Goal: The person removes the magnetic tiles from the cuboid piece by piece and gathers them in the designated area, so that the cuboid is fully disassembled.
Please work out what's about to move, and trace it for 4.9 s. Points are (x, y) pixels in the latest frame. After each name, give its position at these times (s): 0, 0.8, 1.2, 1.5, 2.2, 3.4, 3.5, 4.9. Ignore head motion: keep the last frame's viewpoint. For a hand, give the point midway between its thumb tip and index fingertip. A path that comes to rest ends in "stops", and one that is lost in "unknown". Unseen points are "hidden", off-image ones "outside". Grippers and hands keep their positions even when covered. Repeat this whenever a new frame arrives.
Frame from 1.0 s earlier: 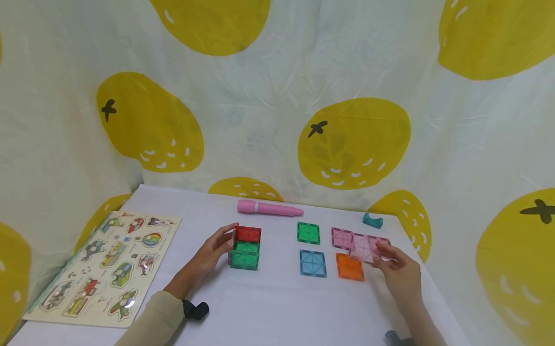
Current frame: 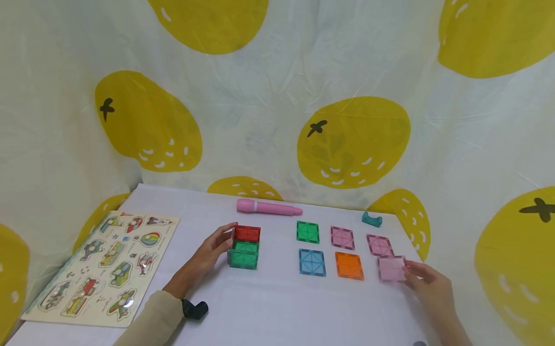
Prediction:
right hand: (412, 269) (409, 275) (402, 258) (369, 249) (308, 250) (258, 257) (258, 257) (271, 263)

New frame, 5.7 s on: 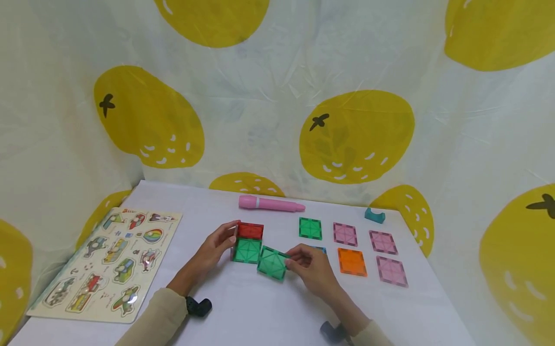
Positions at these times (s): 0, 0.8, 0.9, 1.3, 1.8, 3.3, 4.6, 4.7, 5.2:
green square magnetic tile: (272, 263) (290, 266) (294, 268) (303, 274) (312, 282) (316, 296) stops
right hand: (291, 260) (308, 260) (312, 262) (323, 267) (331, 273) (333, 279) (278, 242) (275, 240) (264, 229)

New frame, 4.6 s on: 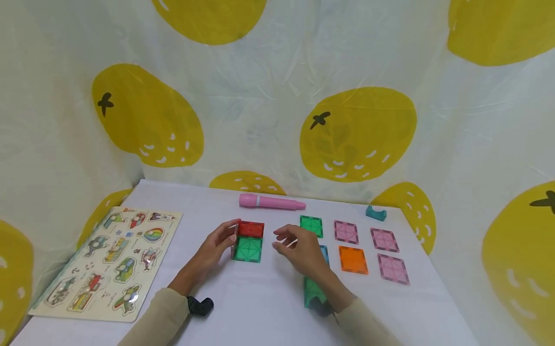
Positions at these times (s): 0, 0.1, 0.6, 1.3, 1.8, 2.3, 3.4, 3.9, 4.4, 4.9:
red square magnetic tile: (251, 230) (251, 230) (251, 230) (251, 229) (253, 230) (264, 225) (294, 236) (319, 247) (344, 263) (357, 274)
right hand: (278, 240) (275, 238) (265, 227) (257, 225) (261, 225) (278, 226) (312, 239) (338, 251) (364, 270) (375, 282)

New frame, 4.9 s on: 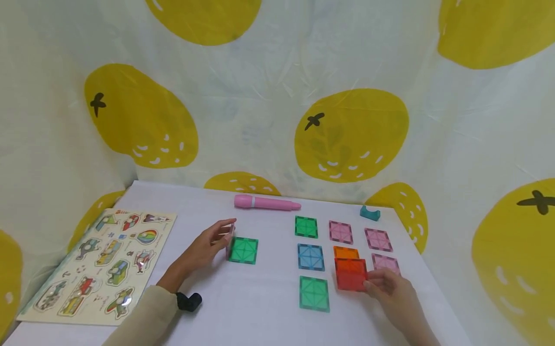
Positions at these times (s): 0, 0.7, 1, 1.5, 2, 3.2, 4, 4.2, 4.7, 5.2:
red square magnetic tile: (351, 274) (356, 286) (356, 291) (356, 299) stops
green square magnetic tile: (244, 250) (244, 250) (244, 250) (244, 250) (244, 250) (244, 250) (244, 248) (244, 249) (253, 245) (270, 240)
pink square magnetic tile: (230, 240) (226, 241) (222, 240) (218, 244) stops
left hand: (238, 230) (230, 230) (224, 231) (218, 242) (219, 247) stops
right hand: (370, 281) (373, 295) (373, 300) (374, 308) (370, 296) (262, 251) (251, 251) (251, 253) (260, 247) (277, 243)

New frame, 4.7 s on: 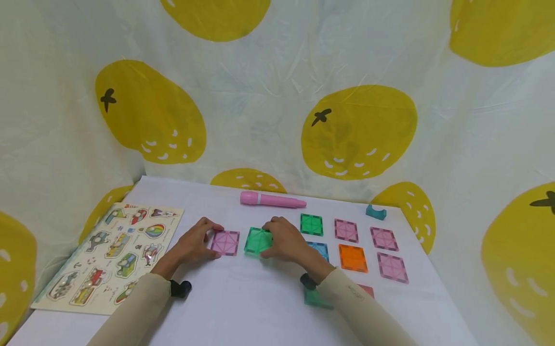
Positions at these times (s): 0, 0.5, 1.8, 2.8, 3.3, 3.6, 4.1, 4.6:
green square magnetic tile: (258, 241) (276, 237) (351, 261) (398, 287) (406, 299) (408, 304) stops
pink square magnetic tile: (225, 242) (225, 242) (226, 243) (249, 268) (288, 311) (310, 330) (324, 334) (324, 333)
left hand: (227, 243) (227, 243) (227, 243) (249, 271) (290, 313) (313, 337) (329, 341) (329, 342)
right hand: (266, 244) (283, 240) (358, 265) (406, 291) (415, 303) (417, 310) (415, 312) (413, 312)

